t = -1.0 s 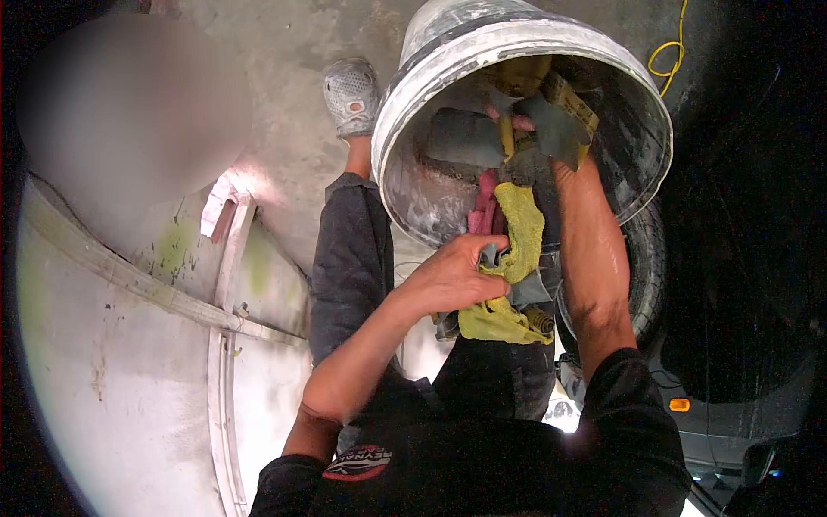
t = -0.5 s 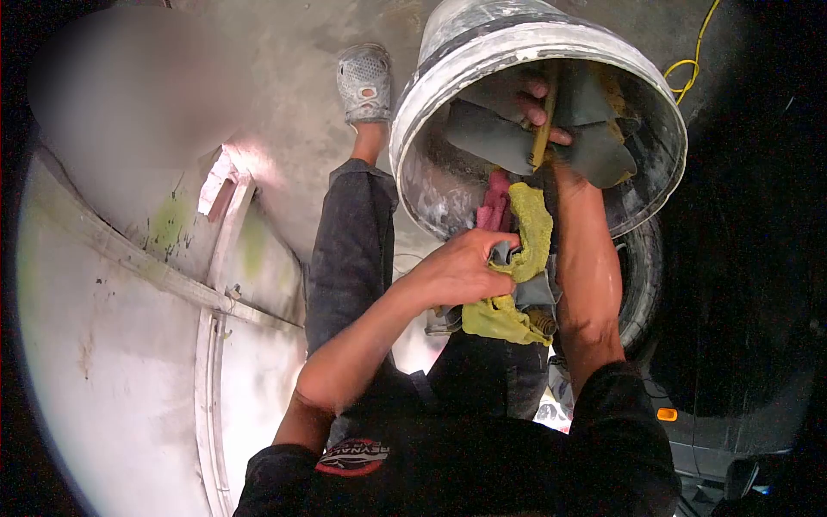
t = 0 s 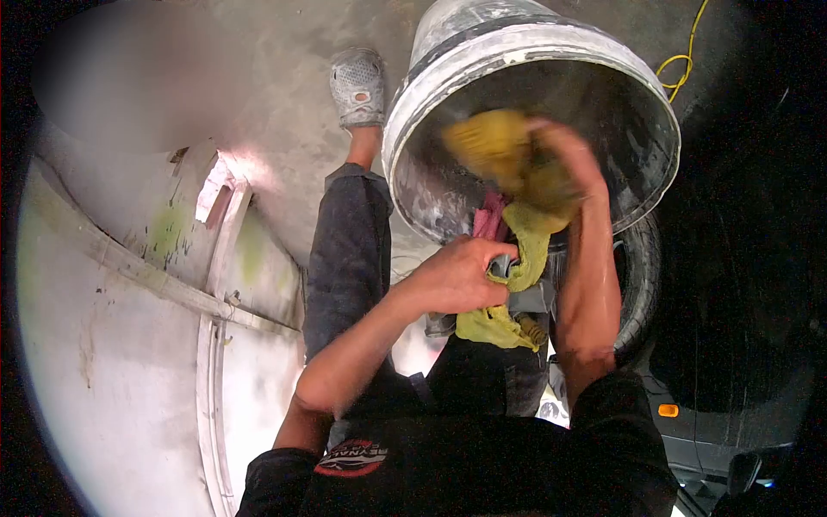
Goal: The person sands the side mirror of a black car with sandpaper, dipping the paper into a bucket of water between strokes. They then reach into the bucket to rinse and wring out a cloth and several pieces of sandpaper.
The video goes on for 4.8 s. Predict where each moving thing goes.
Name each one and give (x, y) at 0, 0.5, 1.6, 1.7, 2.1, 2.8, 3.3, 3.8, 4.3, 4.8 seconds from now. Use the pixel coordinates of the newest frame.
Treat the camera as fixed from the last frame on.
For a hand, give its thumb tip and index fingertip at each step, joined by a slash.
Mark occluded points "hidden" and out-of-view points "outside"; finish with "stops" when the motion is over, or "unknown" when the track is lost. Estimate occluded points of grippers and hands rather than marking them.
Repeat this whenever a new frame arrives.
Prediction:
yellow-green cloth: (517, 278) (516, 274) (516, 279) (515, 279) (515, 276) (516, 279) (514, 278) (515, 277) (521, 237) (480, 186)
pink cloth: (490, 218) (493, 199) (491, 214) (491, 215) (492, 204) (489, 207) (486, 216) (486, 224) (502, 205) (535, 138)
bunch of grey and yellow sandpaper: (510, 158) (489, 107) (486, 159) (481, 149) (478, 104) (483, 143) (494, 137) (518, 142) (541, 111) (536, 104)
bunch of grey and yellow sandpaper: (525, 308) (521, 306) (528, 305) (527, 305) (523, 308) (522, 311) (522, 310) (527, 307) (535, 261) (550, 216)
left hand: (500, 291)/(515, 262) (498, 294)/(514, 269) (503, 295)/(518, 267) (501, 294)/(516, 266) (499, 294)/(515, 267) (497, 296)/(513, 269) (502, 299)/(513, 270) (500, 293)/(515, 264) (510, 268)/(517, 223) (487, 227)/(463, 162)
right hand: (518, 134)/(494, 130) (490, 80)/(492, 64) (486, 143)/(474, 136) (479, 144)/(476, 132) (534, 46)/(538, 28) (479, 109)/(456, 101) (513, 110)/(476, 131) (555, 155)/(512, 118) (547, 160)/(557, 115) (563, 242)/(569, 234)

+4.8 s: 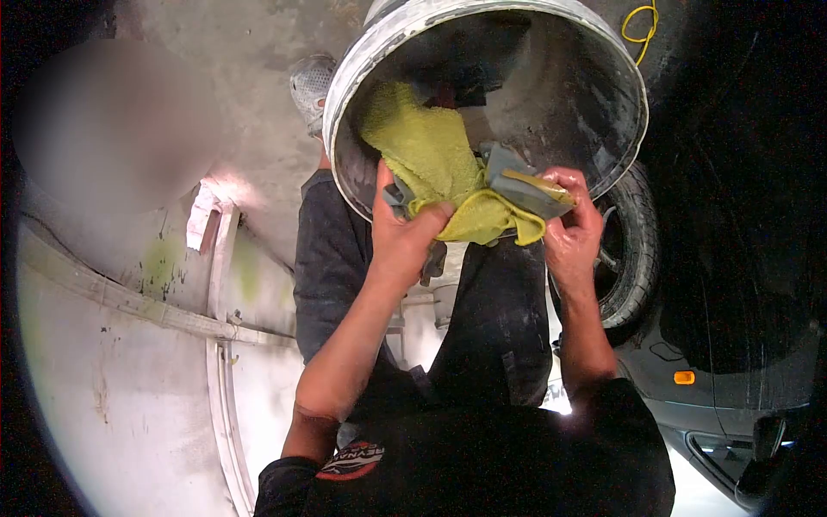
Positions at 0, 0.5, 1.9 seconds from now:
yellow-green cloth: (437, 165) (439, 162) (534, 163)
bunch of grey and yellow sandpaper: (517, 185) (490, 247) (442, 181)
left hand: (449, 206)/(416, 145) (417, 198)/(431, 175) (384, 167)/(427, 151)
right hand: (538, 210)/(542, 201) (522, 262)/(527, 265) (573, 234)/(585, 210)

